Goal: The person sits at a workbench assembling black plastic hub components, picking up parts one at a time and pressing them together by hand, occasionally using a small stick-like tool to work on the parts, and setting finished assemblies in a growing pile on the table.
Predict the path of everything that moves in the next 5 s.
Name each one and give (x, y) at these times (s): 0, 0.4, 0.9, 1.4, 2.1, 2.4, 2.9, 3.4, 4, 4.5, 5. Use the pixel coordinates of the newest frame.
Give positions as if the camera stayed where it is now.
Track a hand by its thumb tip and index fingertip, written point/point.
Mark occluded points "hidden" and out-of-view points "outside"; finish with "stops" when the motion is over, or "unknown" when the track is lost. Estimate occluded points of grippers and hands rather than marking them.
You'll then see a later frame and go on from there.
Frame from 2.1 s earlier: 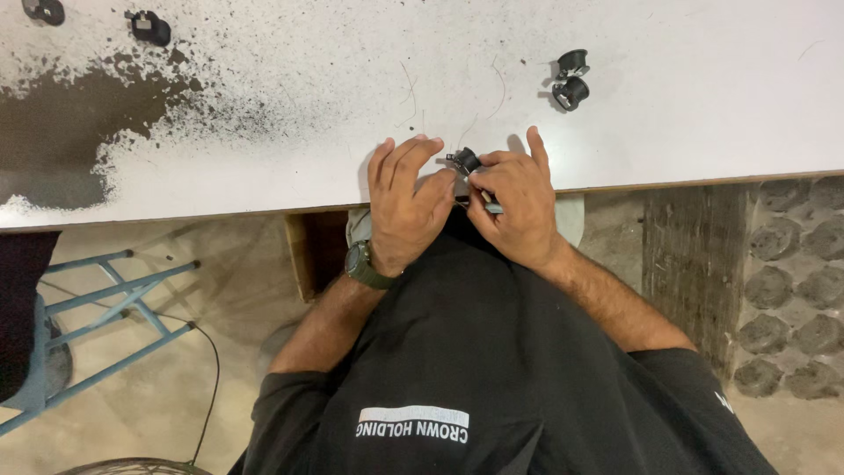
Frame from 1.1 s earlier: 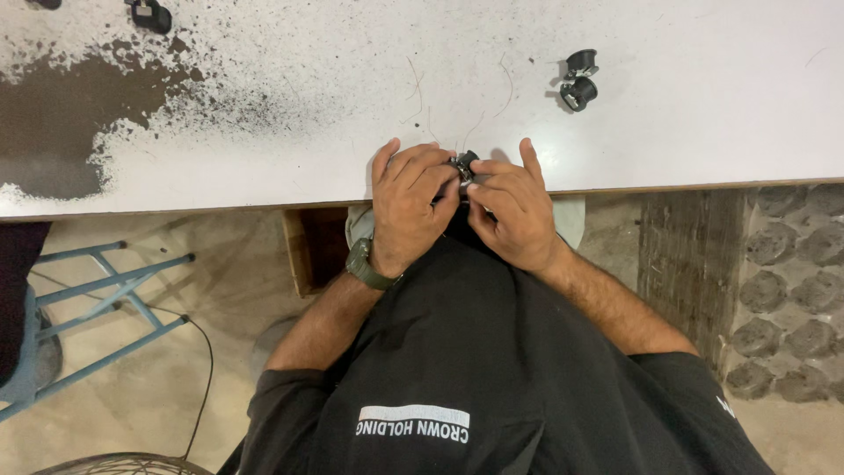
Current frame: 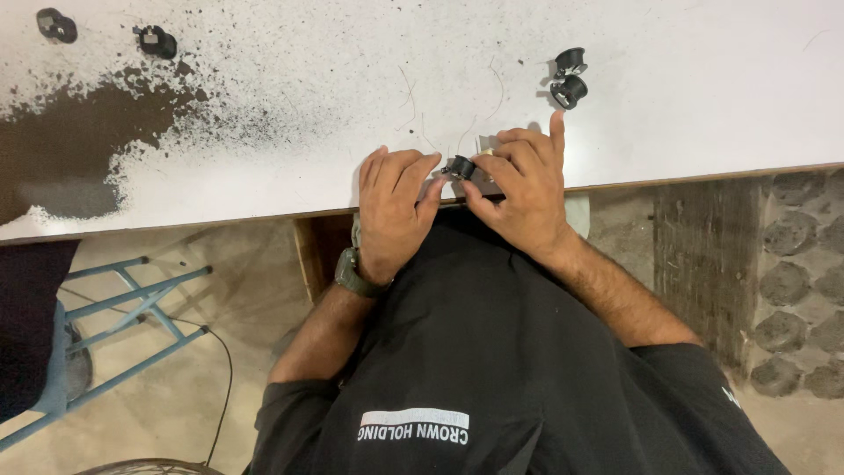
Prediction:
small black coil bobbin: (459, 168) (460, 168) (459, 172) (460, 171) (461, 174) (464, 173) (596, 85) stops
small black coil bobbin: hidden hidden hidden hidden hidden hidden outside (445, 164) (458, 175) (451, 177) (449, 176)
small blade tool with taped handle: (487, 145) (485, 146) (484, 150) (486, 147) (482, 203) (481, 206) (514, 133) (485, 123) (478, 154) (477, 201) (476, 206)
left hand: (442, 181)/(435, 157) (441, 181)/(438, 165) (446, 192)/(452, 180) (439, 184)/(432, 179) (444, 190)/(438, 185) (447, 189)/(443, 185) outside (436, 177)/(449, 162) (446, 188)/(446, 174) (444, 198)/(443, 190) (440, 195)/(439, 194)
right hand: (468, 183)/(477, 162) (468, 183)/(476, 165) (466, 188)/(475, 168) (470, 190)/(478, 165) (471, 200)/(471, 193) (474, 199)/(469, 196) (519, 151)/(516, 147) (471, 185)/(477, 143) (457, 192)/(476, 170) (471, 206)/(472, 197) (467, 202)/(465, 194)

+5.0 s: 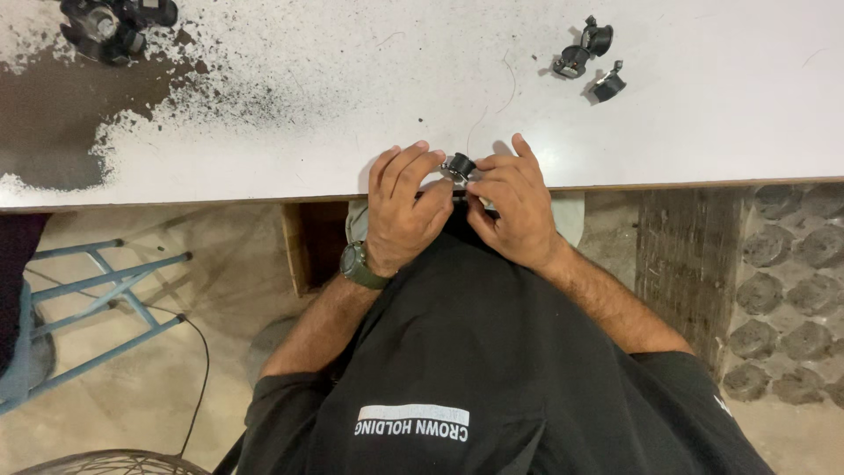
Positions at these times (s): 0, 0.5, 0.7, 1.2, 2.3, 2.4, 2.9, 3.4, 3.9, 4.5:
small blade tool with taped handle: (483, 199) (482, 199) (476, 198) (470, 192) (466, 134) (471, 137) (480, 146) (476, 148) (491, 145) (482, 193)
left hand: (446, 186)/(447, 185) (444, 180)/(441, 175) (443, 182)/(442, 176) (441, 182)/(442, 175) (436, 177)/(443, 147) (437, 180)/(440, 167) (448, 180)/(446, 174) (454, 184)/(455, 176) (444, 181)/(437, 176) (455, 189)/(448, 180)
right hand: (472, 196)/(473, 186) (472, 193)/(475, 188) (470, 197)/(473, 196) (470, 194)/(467, 195) (458, 179)/(457, 152) (465, 183)/(464, 156) (468, 189)/(471, 162) (467, 194)/(471, 167) (478, 187)/(485, 165) (480, 197)/(478, 194)

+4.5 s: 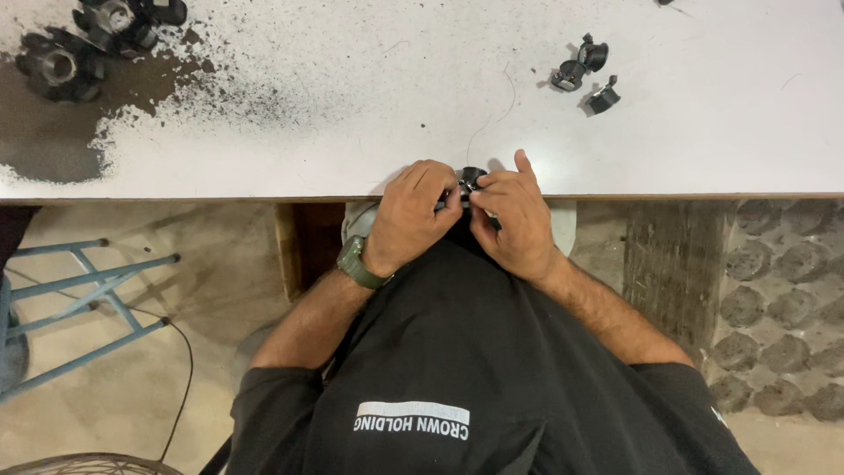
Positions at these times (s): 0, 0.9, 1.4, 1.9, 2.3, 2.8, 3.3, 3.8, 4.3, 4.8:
small black coil bobbin: (603, 99) outside outside outside outside outside outside hidden hidden hidden
small black coil bobbin: (471, 179) (580, 65) outside outside outside outside hidden hidden hidden hidden
small black coil bobbin: (568, 75) outside outside outside outside outside hidden hidden hidden hidden
small black coil bobbin: (593, 55) outside outside outside hidden hidden hidden hidden hidden hidden
small blade tool with taped handle: (481, 198) outside (592, 36) (599, 62) (581, 74) (569, 75) outside (567, 111) (488, 137) (476, 142)
black stator hub with metal centre: (116, 17) (154, 22) (405, 90) (405, 90) (405, 90) (422, 95) (415, 138) (434, 152) (450, 160) (435, 163)
black stator hub with metal centre: (61, 65) (61, 65) (61, 65) (61, 65) (164, 64) (310, 46) stops
left hand: (455, 193)/(449, 183) (218, 17)/outside outside outside (204, 72)/(156, 25) (454, 127)/(435, 54) (448, 165)/(393, 75) (455, 190)/(448, 84) (465, 159)/(455, 148) (447, 172)/(430, 152)
right hand: (478, 202)/(478, 198) outside (587, 35)/(591, 22) (594, 71)/(608, 49) (579, 82)/(592, 65) (559, 84)/(556, 59) outside (569, 121)/(583, 100) (488, 146)/(499, 130) (475, 151)/(486, 135)

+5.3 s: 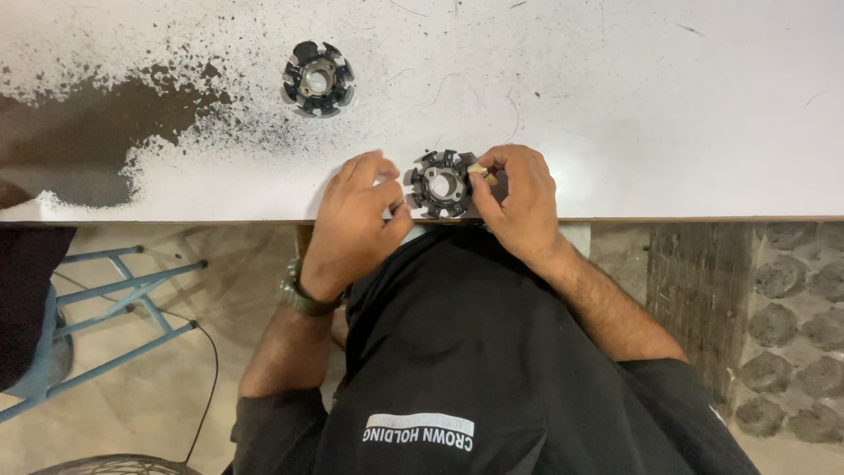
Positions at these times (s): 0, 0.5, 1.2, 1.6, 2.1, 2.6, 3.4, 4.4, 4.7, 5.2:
small blade tool with taped handle: (477, 169) (479, 188) (473, 193) (474, 191) (476, 193) (476, 195) (483, 194) (473, 198) (464, 194) (474, 189)
left hand: (403, 208)/(393, 207) (450, 190)/(449, 168) (450, 195)/(447, 182) (447, 185)/(440, 183) (449, 187)/(444, 181) (445, 185)/(441, 176) (450, 184)/(446, 176) (443, 189)/(442, 179) (443, 190)/(441, 182) (437, 193)/(422, 178)
right hand: (476, 176)/(487, 163) (481, 197)/(489, 179) (468, 193)/(470, 182) (469, 192)/(472, 179) (471, 194)/(475, 185) (470, 195)/(473, 185) (478, 198)/(485, 187) (466, 198)/(469, 187) (467, 198)/(465, 190) (467, 186)/(472, 178)

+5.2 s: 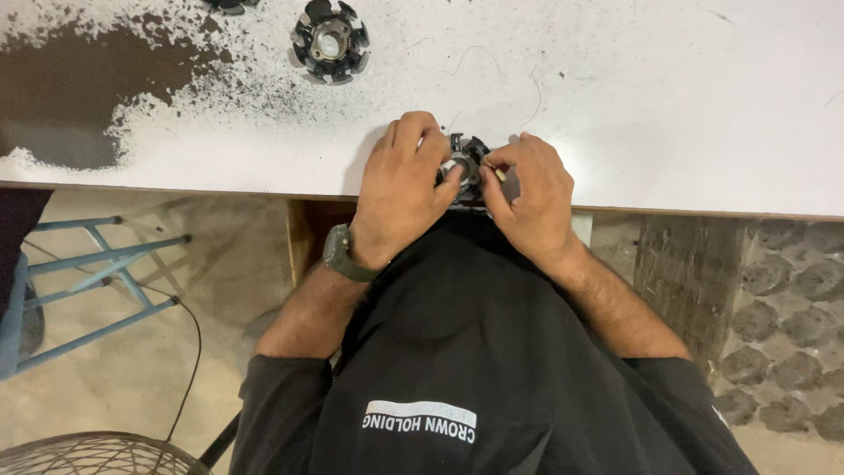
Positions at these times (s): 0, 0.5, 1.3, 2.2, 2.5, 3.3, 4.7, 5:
small blade tool with taped handle: (494, 170) (503, 165) (497, 180) (487, 173) (578, 123) (552, 151) (501, 172) (500, 174)
black stator hub with metal centre: (459, 169) (464, 166) (474, 171) (475, 175) (564, 125) (645, 89) stops
black stator hub with metal centre: (328, 41) (328, 41) (328, 41) (328, 41) (328, 41) (467, 156) (469, 162) (469, 164)
left hand: (454, 172)/(441, 156) (457, 163)/(455, 145) (457, 159)/(463, 142) (455, 181)/(456, 168) (371, 57)/outside (478, 174)/(477, 144) (468, 163)/(460, 162) (467, 163)/(460, 162)
right hand: (487, 167)/(494, 158) (493, 164)/(498, 155) (486, 177)/(493, 166) (481, 174)/(483, 168) (570, 126)/(579, 119) (554, 165)/(566, 152) (495, 172)/(499, 161) (494, 174)/(496, 161)

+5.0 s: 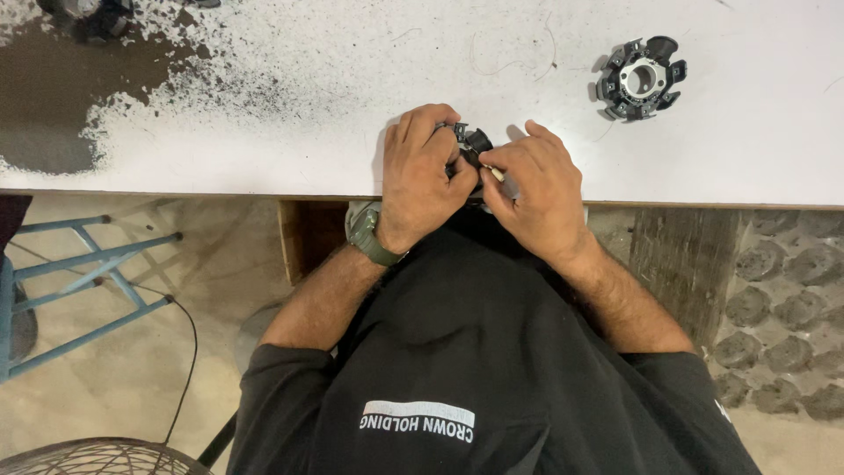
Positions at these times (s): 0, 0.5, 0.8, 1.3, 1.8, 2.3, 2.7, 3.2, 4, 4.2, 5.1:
small blade tool with taped handle: (492, 170) (490, 170) (505, 161) (498, 155) (504, 147) (495, 170) (492, 173) (482, 160) (649, 88) (645, 99) (476, 151)
black stator hub with metal centre: (460, 160) (460, 160) (454, 160) (458, 160) (465, 162) (472, 166) (470, 168) (476, 170) (630, 94) (638, 88) (639, 86)
black stator hub with metal centre: outside outside outside outside outside outside outside outside (421, 133) (446, 150) (450, 142)
left hand: (459, 159)/(451, 159) (459, 161)/(451, 159) (431, 145)/(419, 139) (452, 151)/(445, 135) (445, 156)/(448, 147) (452, 154)/(457, 137) (444, 164)/(447, 147) (451, 173)/(454, 161) (399, 162)/(439, 72) (420, 184)/(469, 100) (443, 147)/(440, 136)
right hand: (486, 170)/(488, 158) (483, 170)/(482, 157) (499, 161)/(504, 154) (492, 156)/(501, 149) (496, 153)/(503, 140) (484, 173)/(488, 160) (483, 172)/(487, 162) (486, 169)/(485, 159) (643, 89)/(657, 88) (640, 102)/(658, 99) (473, 157)/(475, 139)

